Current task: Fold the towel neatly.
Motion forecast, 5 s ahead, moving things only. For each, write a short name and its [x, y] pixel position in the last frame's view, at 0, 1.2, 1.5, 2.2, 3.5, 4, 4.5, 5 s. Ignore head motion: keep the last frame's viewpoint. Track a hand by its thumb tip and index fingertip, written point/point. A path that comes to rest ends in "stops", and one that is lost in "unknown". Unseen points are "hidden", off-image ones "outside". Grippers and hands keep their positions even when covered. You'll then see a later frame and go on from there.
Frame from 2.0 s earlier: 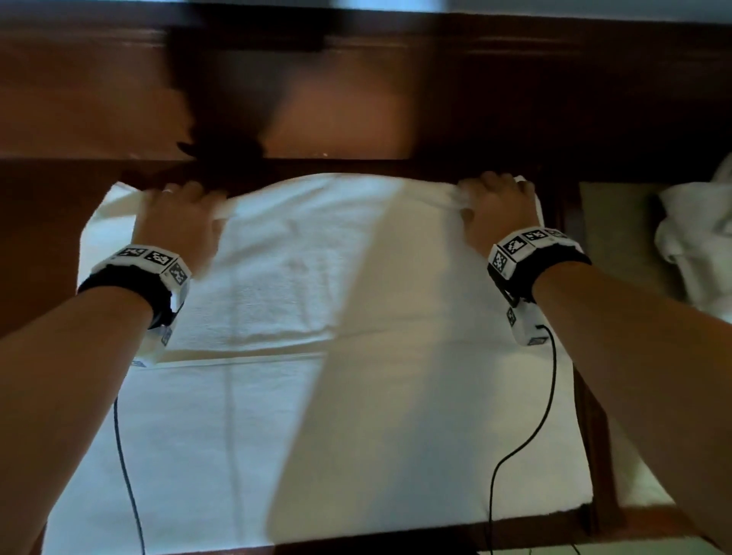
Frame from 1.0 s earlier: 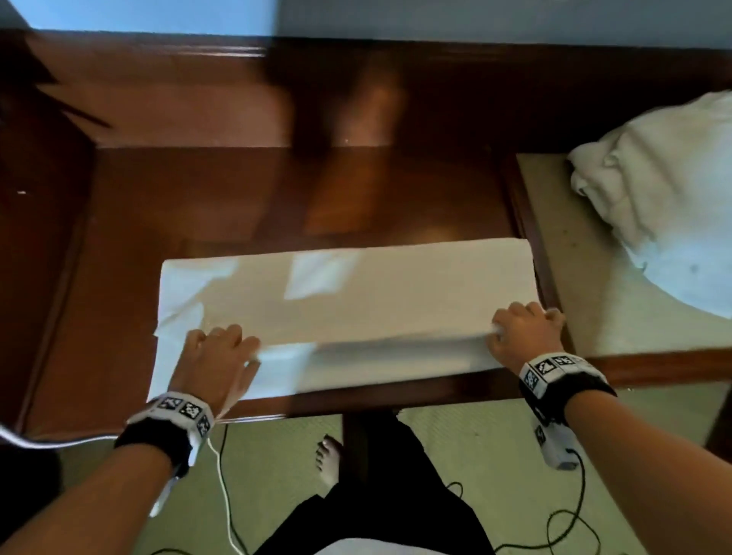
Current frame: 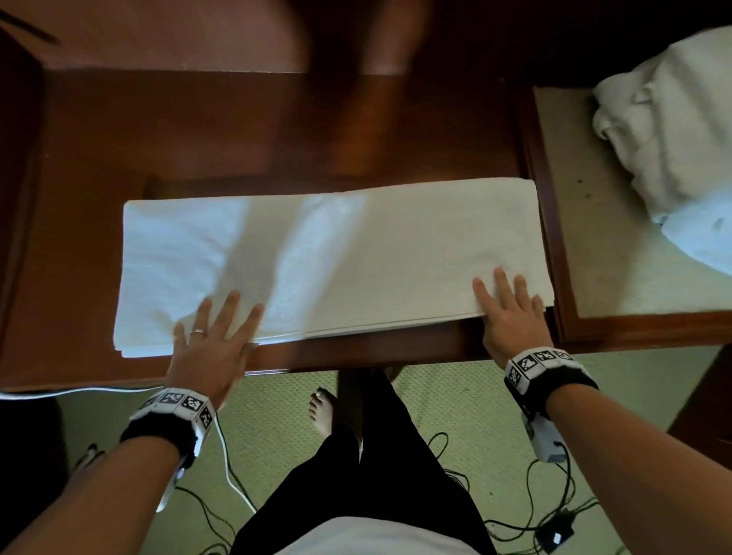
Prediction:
white towel with gold hotel lettering: [337, 263] [324, 269] [324, 273] [308, 264] [424, 202] [436, 197] [430, 212] [435, 211]
left hand: [250, 345]/[255, 304] [309, 303]/[285, 260] [324, 298]/[298, 258] [306, 283]/[281, 245] [334, 269]/[348, 213] [358, 258]/[379, 234] [349, 307]/[366, 274] [399, 275]/[377, 259]
right hand: [496, 325]/[479, 280] [362, 295]/[364, 259] [493, 285]/[511, 255] [488, 274]/[500, 277] [419, 297]/[400, 262] [468, 295]/[467, 271] [461, 332]/[465, 303] [460, 296]/[465, 285]

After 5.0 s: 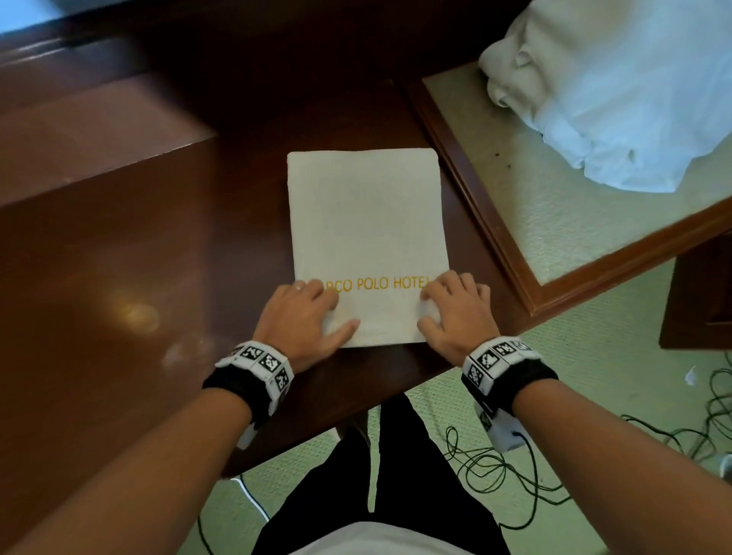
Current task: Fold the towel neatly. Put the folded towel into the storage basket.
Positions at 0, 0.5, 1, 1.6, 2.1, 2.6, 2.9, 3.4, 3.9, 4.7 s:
white towel with gold hotel lettering: [368, 244] [368, 252] [371, 254] [374, 261] [463, 207] outside outside outside outside outside
left hand: [356, 321]/[330, 310] [327, 276]/[306, 239] [334, 237]/[305, 199] [345, 284]/[317, 283] [463, 194]/[427, 184] outside outside outside outside outside
right hand: [421, 318]/[424, 302] [413, 267]/[419, 241] [419, 225]/[429, 196] [412, 288]/[437, 283] [544, 221]/[559, 217] outside outside outside outside outside

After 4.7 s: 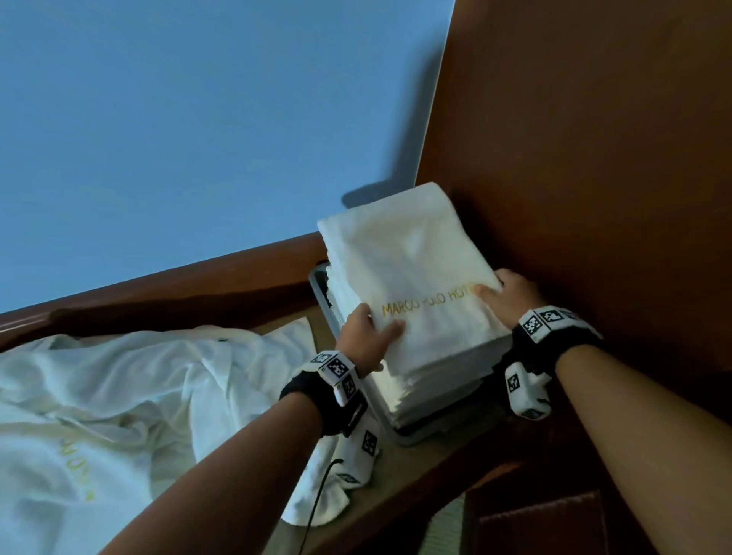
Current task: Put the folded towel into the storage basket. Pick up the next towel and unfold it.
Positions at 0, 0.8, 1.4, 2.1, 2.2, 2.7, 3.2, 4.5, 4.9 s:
white towel with gold hotel lettering: [412, 275] [428, 263] [421, 258] [397, 250] stops
white towel with gold hotel lettering: [80, 469] [80, 469] [80, 469] [80, 469] [80, 469] [80, 469] [58, 520] outside hidden
left hand: [411, 313]/[388, 316] [405, 271]/[386, 230] [401, 275]/[391, 233] [259, 314]/[254, 297] [194, 343]/[190, 328] outside [90, 460]/[133, 419] unknown
right hand: [474, 285]/[485, 285] [436, 302]/[452, 274] [415, 303]/[430, 270] [407, 323]/[412, 320] [363, 347]/[370, 344] [132, 456]/[139, 476] [145, 461]/[151, 462] unknown

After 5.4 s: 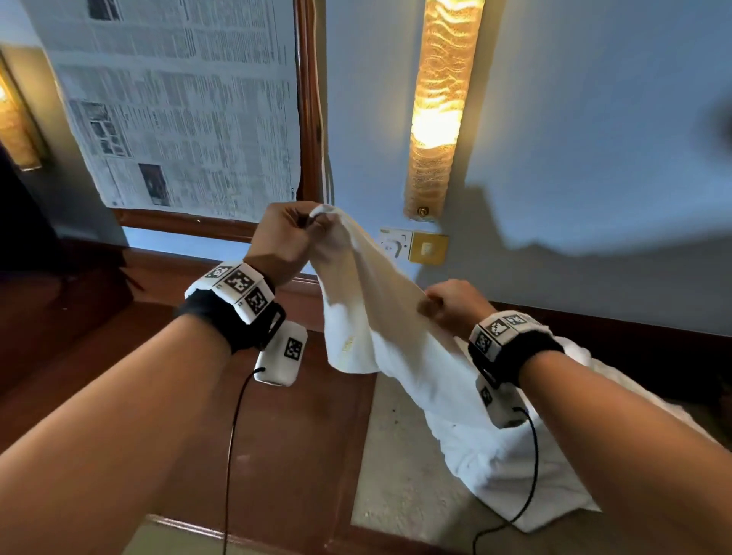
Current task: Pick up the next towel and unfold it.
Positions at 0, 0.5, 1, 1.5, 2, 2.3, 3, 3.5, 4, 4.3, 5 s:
white towel with gold hotel lettering: [395, 338] [395, 327] [405, 319] [361, 311] [346, 345] [343, 363] [357, 363] [287, 385] [194, 432] [143, 490] [110, 488]
left hand: [328, 214]/[338, 224] [367, 228]/[379, 241] [381, 207]/[388, 229] [316, 201]/[325, 240] [267, 212]/[274, 258] [267, 248]/[280, 278] [289, 229]/[298, 268] [207, 256]/[230, 296] outside outside outside
right hand: [423, 306]/[430, 319] [394, 224]/[382, 231] [423, 296]/[426, 298] [350, 212]/[344, 224] [372, 360]/[374, 368] [385, 349]/[370, 329] [396, 372]/[392, 376] [245, 282]/[249, 292] [159, 429]/[189, 440] [104, 451]/[106, 436] [42, 398]/[71, 391]

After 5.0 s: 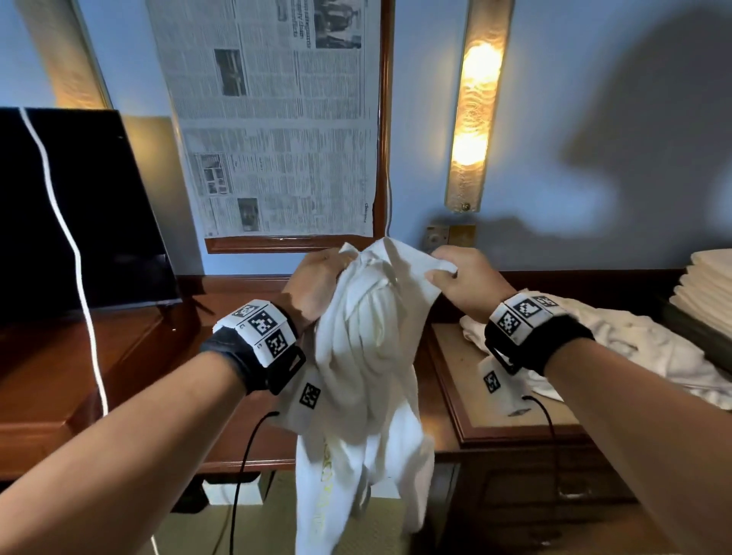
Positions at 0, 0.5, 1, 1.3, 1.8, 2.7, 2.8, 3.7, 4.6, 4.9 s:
white towel with gold hotel lettering: [366, 383] [360, 398] [346, 337] [337, 334] [320, 376] [398, 344] [395, 342] [373, 361] [401, 348] [407, 348]
left hand: [351, 257]/[359, 275] [313, 220]/[321, 248] [319, 186]/[329, 187] [330, 169]/[338, 174] [323, 228]/[320, 246] [394, 226]/[386, 243] [396, 227]/[388, 243] [321, 217]/[317, 233] [400, 243]/[396, 255] [390, 241]/[384, 255]
right hand: [428, 271]/[429, 273] [406, 202]/[388, 202] [341, 176]/[330, 175] [342, 167]/[332, 171] [320, 226]/[323, 232] [399, 276]/[398, 281] [394, 286]/[390, 288] [487, 378]/[483, 382] [411, 336]/[408, 341] [432, 345]/[442, 355]

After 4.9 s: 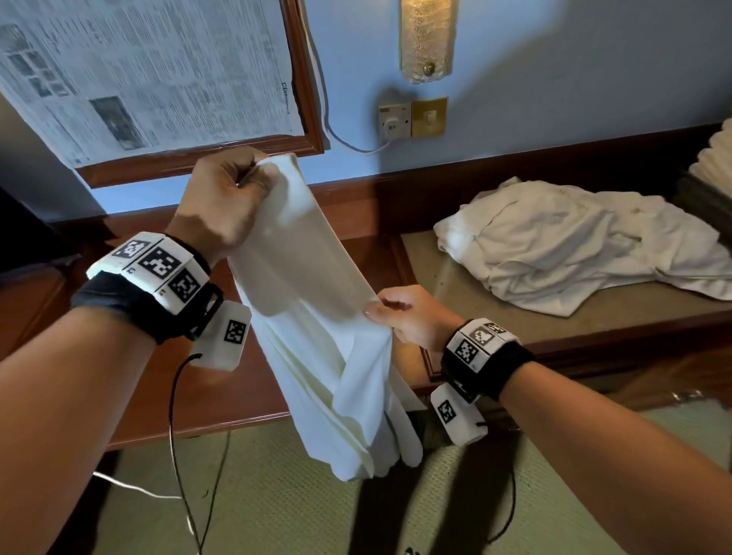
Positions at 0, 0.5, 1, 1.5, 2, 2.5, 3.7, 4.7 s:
white towel with gold hotel lettering: [326, 326] [336, 326] [346, 353] [336, 341] [360, 315] [336, 375] [234, 443] [231, 425]
left hand: [271, 163]/[270, 186] [224, 142]/[236, 156] [336, 208]/[338, 226] [302, 182]/[299, 192] [303, 303]/[304, 328] [311, 239]/[301, 264] [66, 360]/[77, 366] [10, 391]/[31, 380]
right hand: [369, 309]/[382, 322] [464, 385]/[469, 395] [378, 259]/[372, 241] [330, 181]/[313, 188] [349, 80]/[329, 71] [327, 282]/[316, 281] [405, 342]/[385, 344] [428, 315]/[425, 307]

